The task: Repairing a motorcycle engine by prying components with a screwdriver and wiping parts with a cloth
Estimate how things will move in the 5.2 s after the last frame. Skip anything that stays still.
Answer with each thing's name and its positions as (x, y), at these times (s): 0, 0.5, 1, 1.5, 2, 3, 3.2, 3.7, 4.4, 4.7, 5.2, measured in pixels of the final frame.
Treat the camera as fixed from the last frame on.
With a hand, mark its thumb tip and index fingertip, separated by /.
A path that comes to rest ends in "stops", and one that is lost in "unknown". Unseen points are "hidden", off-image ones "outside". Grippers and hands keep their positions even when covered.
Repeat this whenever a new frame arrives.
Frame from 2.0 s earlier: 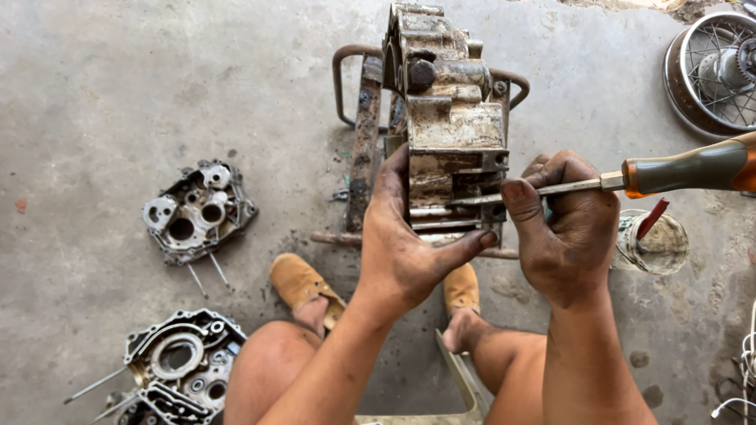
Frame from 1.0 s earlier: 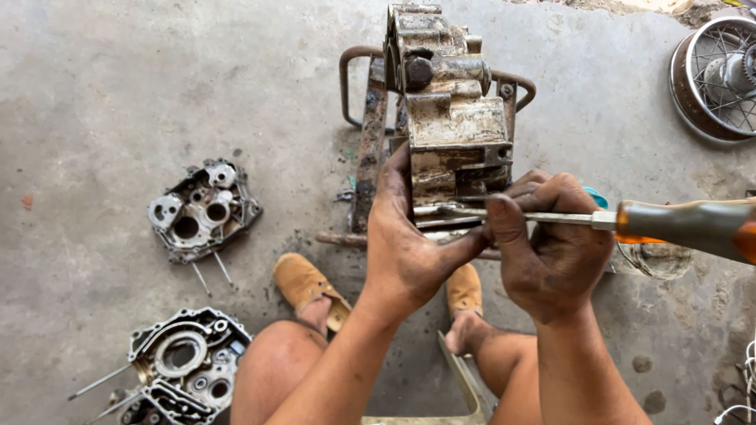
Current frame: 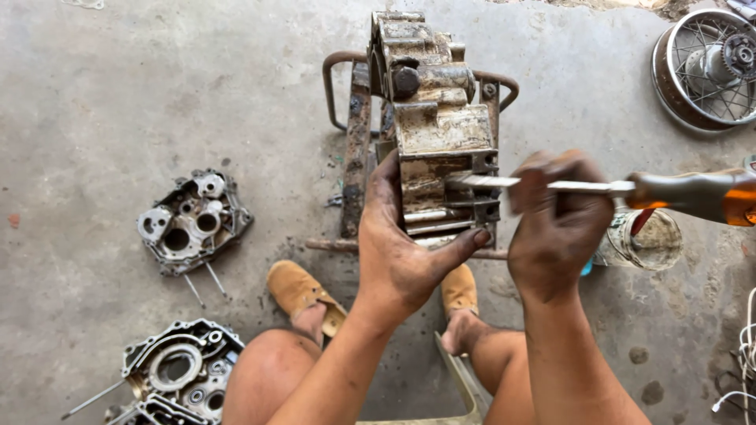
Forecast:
grimy metal crankcase half: (438, 130) (429, 158) (431, 185) (422, 207) (422, 208) (428, 167) (431, 182) (432, 185) (437, 179) (435, 186) (436, 189)
orange and grey flathead screwdriver: (630, 190) (558, 172) (538, 170) (525, 170) (528, 167) (543, 149) (545, 149) (533, 152) (570, 150) (572, 138) (554, 106)
left hand: (483, 239)/(418, 150) (390, 166)/(370, 111) (373, 164)/(369, 119) (363, 164)/(367, 131) (406, 166)/(381, 130) (433, 166)/(390, 103) (429, 159)/(392, 110) (425, 152)/(398, 110) (442, 192)/(425, 118) (455, 212)/(428, 143) (461, 227)/(428, 148)
right hand: (532, 171)/(541, 188) (496, 162)/(482, 121) (472, 177)/(479, 198) (472, 164)/(469, 185) (480, 166)/(478, 183) (516, 153)/(492, 158) (514, 155)/(503, 165) (503, 144)/(473, 121) (506, 141)/(496, 149) (487, 146)/(495, 158) (479, 152)/(494, 142)

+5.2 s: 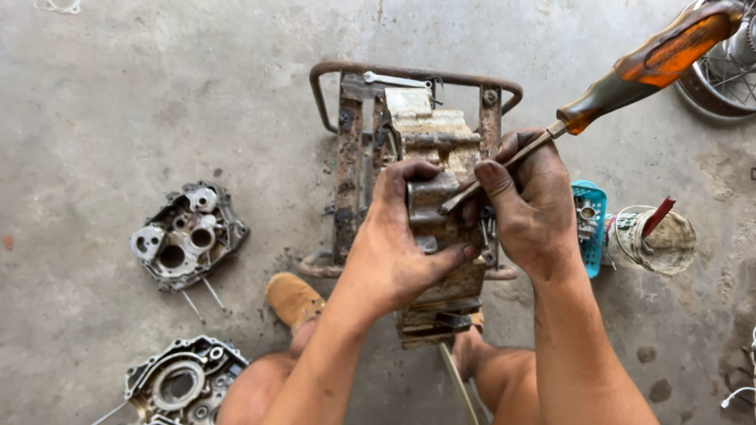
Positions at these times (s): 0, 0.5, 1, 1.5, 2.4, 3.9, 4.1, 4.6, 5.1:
orange and grey flathead screwdriver: (567, 123) (564, 143) (568, 138) (560, 146) (580, 161) (578, 187) (577, 189) (571, 191) (584, 182)
left hand: (465, 256)/(428, 172) (457, 250)/(429, 169) (462, 250)/(428, 167) (458, 251)/(422, 169) (462, 251)/(429, 161) (446, 268)/(426, 147) (444, 269)/(425, 147) (450, 271)/(431, 149) (449, 269)/(432, 152)
right hand: (483, 170)/(499, 161) (473, 178)/(492, 169) (473, 172)/(492, 170) (461, 179)/(482, 176) (468, 170)/(506, 171) (487, 205)/(505, 204) (488, 208)/(507, 207) (469, 210)/(497, 213) (489, 209)/(514, 211)

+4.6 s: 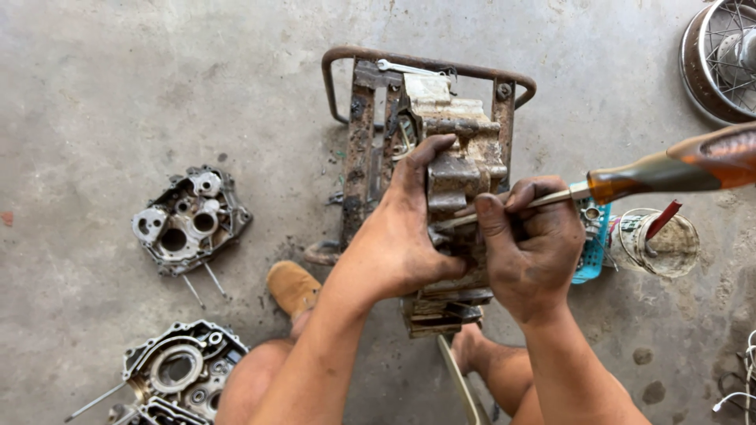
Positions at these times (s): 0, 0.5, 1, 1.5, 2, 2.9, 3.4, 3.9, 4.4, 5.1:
orange and grey flathead screwdriver: (592, 188) (606, 179) (593, 179) (601, 177) (599, 199) (604, 259) (618, 189) (622, 186) (627, 177) (624, 185)
left hand: (462, 264)/(449, 137) (462, 262)/(450, 140) (458, 257)/(445, 136) (462, 260)/(446, 140) (469, 258)/(448, 139) (465, 255)/(446, 137) (463, 253)/(448, 137) (460, 265)/(464, 159) stops
right hand: (483, 203)/(512, 207) (503, 203)/(530, 206) (486, 209)/(518, 210) (493, 196)/(521, 203) (481, 208)/(515, 216) (484, 217)/(516, 241) (503, 209)/(539, 213) (507, 206)/(542, 209) (514, 198)/(549, 202) (501, 190)/(543, 196)

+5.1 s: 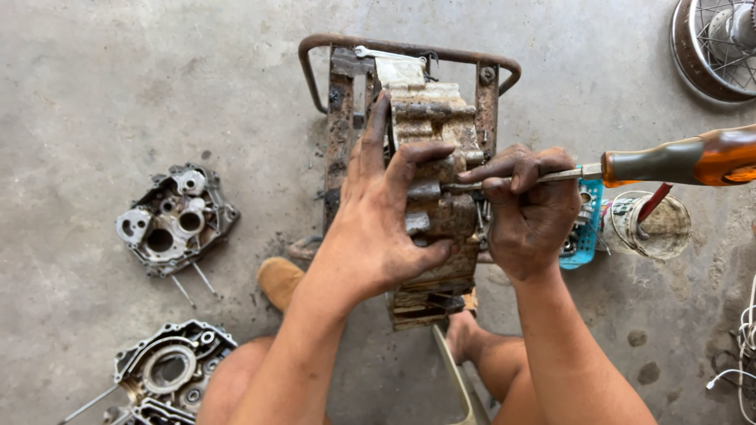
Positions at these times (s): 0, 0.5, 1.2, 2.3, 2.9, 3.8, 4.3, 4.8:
orange and grey flathead screwdriver: (605, 170) (575, 169) (578, 179) (573, 186) (588, 191) (599, 175) (597, 166) (637, 166)
left hand: (443, 255)/(443, 150) (443, 255)/(446, 154) (449, 248)/(447, 152) (448, 247)/(445, 155) (458, 206)/(465, 197) (409, 177)/(385, 207) (344, 175)/(318, 131) (433, 205)/(429, 158)
right hand: (483, 180)/(524, 184) (490, 182)/(517, 187) (490, 185)/(518, 188) (498, 190)/(516, 194) (493, 199)/(522, 204) (501, 181)/(531, 185) (500, 167)/(531, 172) (537, 164)/(571, 153)

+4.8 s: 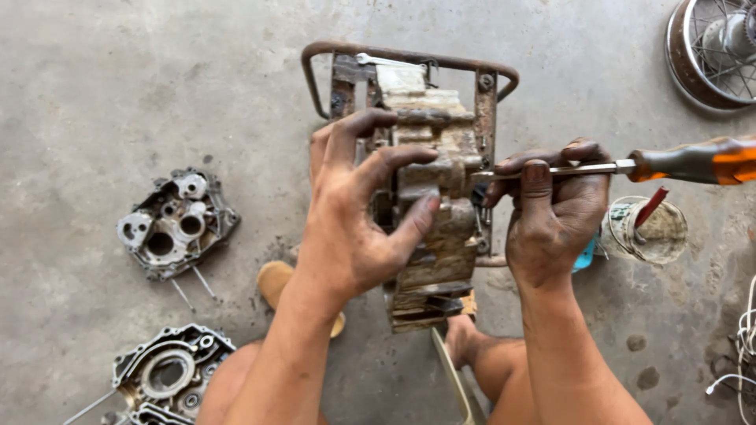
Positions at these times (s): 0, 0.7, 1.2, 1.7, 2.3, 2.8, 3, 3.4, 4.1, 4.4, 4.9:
orange and grey flathead screwdriver: (632, 166) (605, 149) (591, 164) (598, 148) (604, 165) (609, 166) (608, 167) (591, 141) (597, 97) (599, 93) (587, 90)
left hand: (433, 203)/(429, 156) (448, 223)/(456, 157) (449, 217)/(456, 157) (454, 217)/(458, 154) (455, 215)/(460, 154) (453, 216)/(457, 154) (455, 216)/(457, 155) (452, 218)/(457, 158) stops
right hand: (535, 164)/(569, 154) (493, 152)/(535, 157) (493, 175)/(525, 176) (503, 154)/(532, 159) (506, 163)/(538, 174) (509, 167)/(542, 175) (502, 167)/(537, 176) (499, 161)/(527, 152) (494, 139)/(499, 136) (492, 133)/(500, 131) (488, 139)/(493, 134)

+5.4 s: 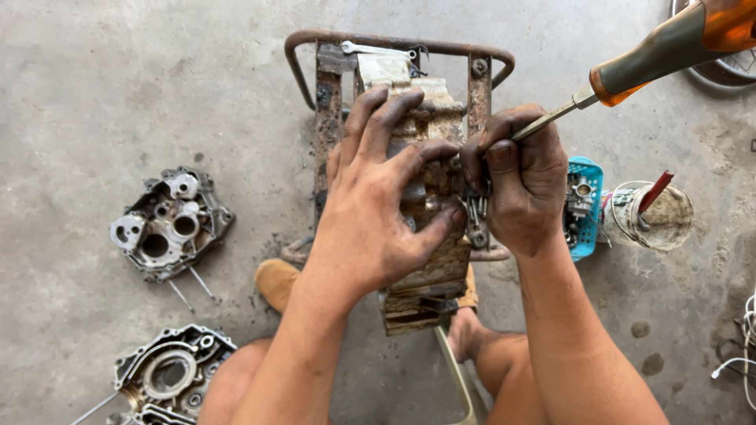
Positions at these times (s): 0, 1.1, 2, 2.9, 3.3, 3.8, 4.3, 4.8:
orange and grey flathead screwdriver: (597, 91) (576, 81) (550, 108) (529, 86) (532, 84) (526, 86) (527, 79) (530, 89)
left hand: (449, 218)/(449, 152) (449, 216)/(451, 155) (446, 236)/(453, 151) (447, 240)/(449, 154) (447, 235)/(451, 149) (444, 233)/(449, 151) (446, 233)/(451, 146) (440, 265)/(454, 143)
right hand: (489, 142)/(495, 140) (485, 145)/(486, 140) (466, 166)/(467, 165) (462, 154)/(456, 162) (463, 152)/(456, 158) (462, 163)/(456, 180) (465, 160)/(454, 170) (460, 165)/(454, 175)

